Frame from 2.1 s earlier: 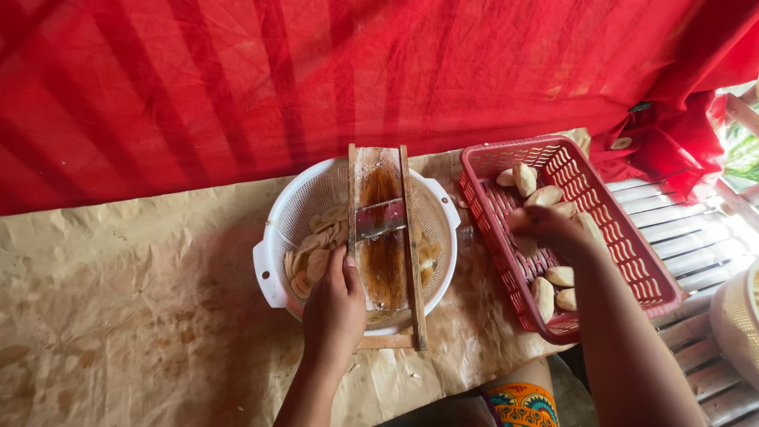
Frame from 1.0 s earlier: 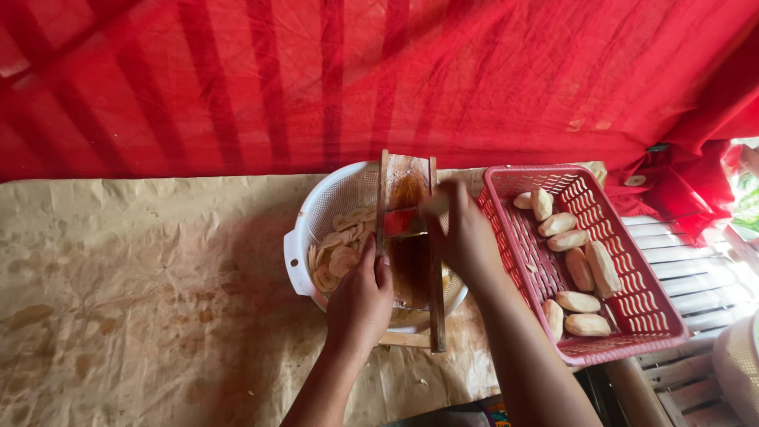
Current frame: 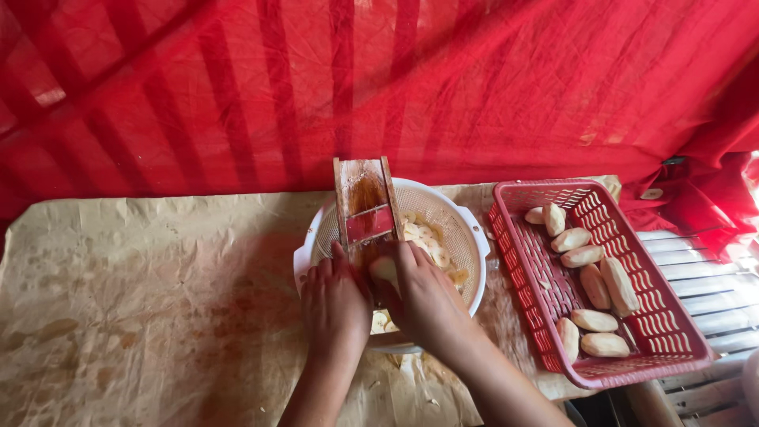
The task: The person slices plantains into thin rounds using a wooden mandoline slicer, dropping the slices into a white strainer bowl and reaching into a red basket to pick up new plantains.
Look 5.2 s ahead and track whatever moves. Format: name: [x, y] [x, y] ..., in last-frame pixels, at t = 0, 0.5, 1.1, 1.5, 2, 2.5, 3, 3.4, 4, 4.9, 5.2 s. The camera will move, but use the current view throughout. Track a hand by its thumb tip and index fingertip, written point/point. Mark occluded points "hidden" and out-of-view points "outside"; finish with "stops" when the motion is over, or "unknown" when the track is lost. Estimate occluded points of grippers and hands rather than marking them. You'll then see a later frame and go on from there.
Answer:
peeled plantain: [383, 269] [374, 254] [382, 277] [381, 208] [371, 187] [372, 180] [383, 186] [392, 280] [378, 271] [365, 188] [376, 252]
right hand: [376, 286]/[395, 237] [369, 270]/[377, 233] [377, 285]/[384, 240] [377, 219]/[386, 191] [362, 187]/[374, 158] [364, 188]/[376, 163] [374, 193]/[389, 171] [387, 282]/[397, 248] [371, 276]/[377, 249] [357, 200]/[367, 173] [371, 265]/[378, 237]

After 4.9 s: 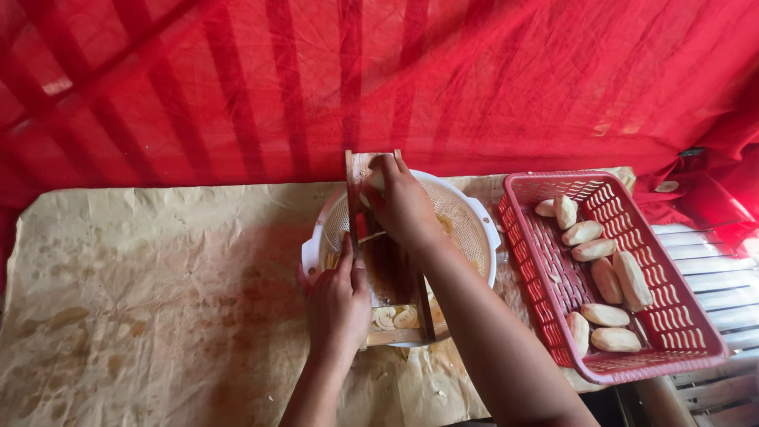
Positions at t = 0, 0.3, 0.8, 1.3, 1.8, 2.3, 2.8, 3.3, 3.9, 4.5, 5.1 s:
peeled plantain: [374, 184] [384, 247] [383, 260] [393, 265] [388, 220] [379, 190] [375, 179] [379, 205] [385, 206] [382, 203] [380, 189]
right hand: [366, 195]/[376, 169] [379, 260]/[386, 232] [378, 268]/[378, 236] [385, 275]/[388, 248] [383, 233]/[386, 201] [370, 198]/[376, 172] [367, 187]/[376, 161] [375, 214]/[387, 191] [382, 214]/[384, 190] [380, 212]/[384, 193] [372, 197]/[382, 176]

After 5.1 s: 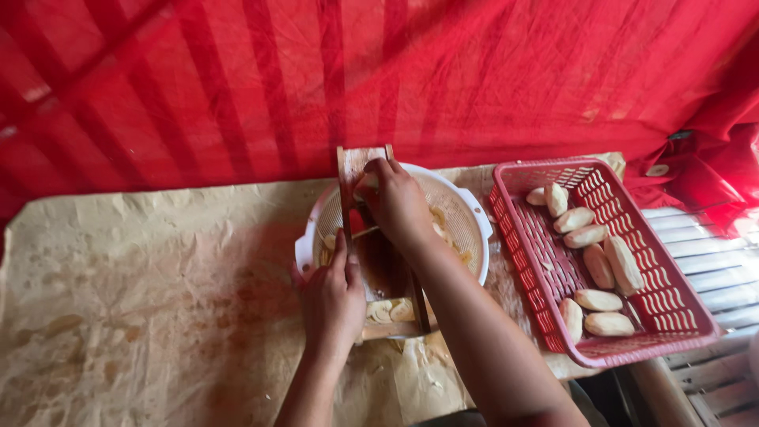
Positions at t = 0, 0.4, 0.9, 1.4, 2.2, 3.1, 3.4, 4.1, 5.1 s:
peeled plantain: [368, 183] [382, 263] [379, 257] [378, 200] [382, 242] [369, 183] [380, 269] [380, 227] [375, 268]
right hand: [360, 191]/[369, 170] [378, 274]/[381, 255] [378, 272]/[380, 243] [372, 205]/[378, 183] [383, 259]/[383, 226] [369, 186]/[368, 172] [380, 284]/[379, 270] [379, 237]/[376, 221] [376, 286]/[373, 261]

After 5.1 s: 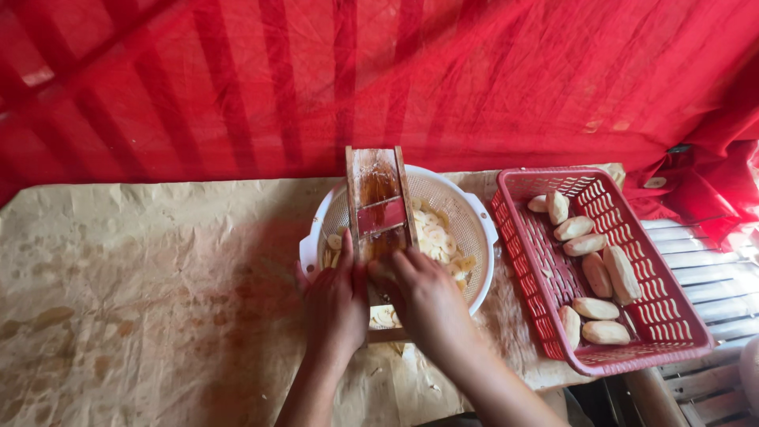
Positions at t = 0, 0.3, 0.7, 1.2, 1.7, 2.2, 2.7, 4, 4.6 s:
wooden mandoline slicer: [383, 236] [383, 238] [382, 233] [384, 233] [374, 233] [344, 212] [358, 215] [394, 242] [392, 241]
peeled plantain: [379, 270] [368, 185] [380, 254] [383, 273] [409, 158] [409, 229] [464, 232] [381, 190] [381, 191]
left hand: [359, 264]/[343, 230] [358, 264]/[345, 229] [357, 262]/[346, 229] [358, 264]/[345, 229] [350, 255]/[336, 231] [313, 212]/[333, 201] [330, 231]/[328, 203] [367, 263]/[359, 232] [366, 266]/[358, 235]
right hand: [380, 289]/[378, 263] [372, 191]/[369, 182] [385, 269]/[384, 250] [384, 288]/[383, 266] [416, 156]/[413, 151] [405, 233]/[408, 218] [466, 235]/[468, 215] [381, 190]/[376, 172] [380, 199]/[376, 181]

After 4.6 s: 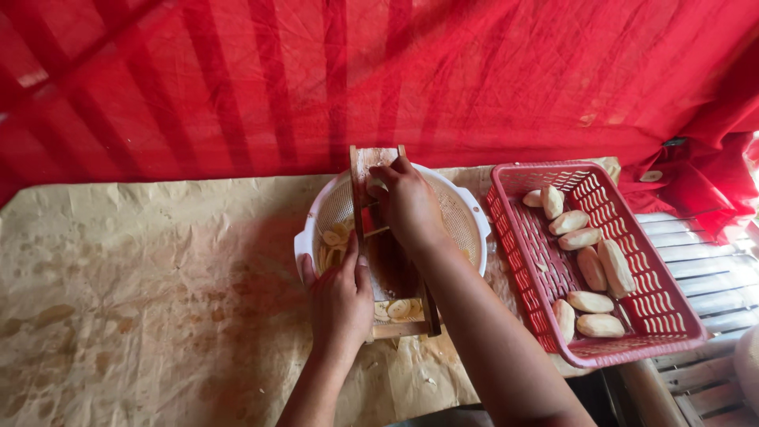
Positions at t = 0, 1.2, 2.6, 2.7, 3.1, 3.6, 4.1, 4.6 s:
peeled plantain: [376, 186] [383, 223] [392, 286] [395, 285] [390, 285] [378, 198] [383, 241] [385, 256]
right hand: [376, 194]/[371, 177] [395, 235]/[383, 212] [402, 298]/[389, 281] [404, 296]/[394, 276] [399, 298]/[389, 276] [384, 205]/[372, 183] [390, 252]/[382, 235] [384, 263]/[380, 250]

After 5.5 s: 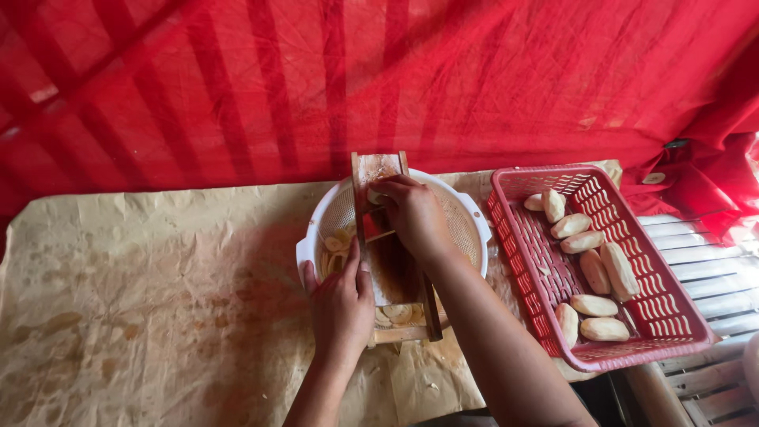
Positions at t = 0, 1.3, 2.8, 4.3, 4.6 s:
peeled plantain: [376, 196] [385, 254] [390, 240] [406, 243] [386, 247]
right hand: [381, 199]/[371, 184] [391, 261]/[384, 247] [391, 252]/[395, 228] [403, 249]/[406, 230] [384, 252]/[387, 232]

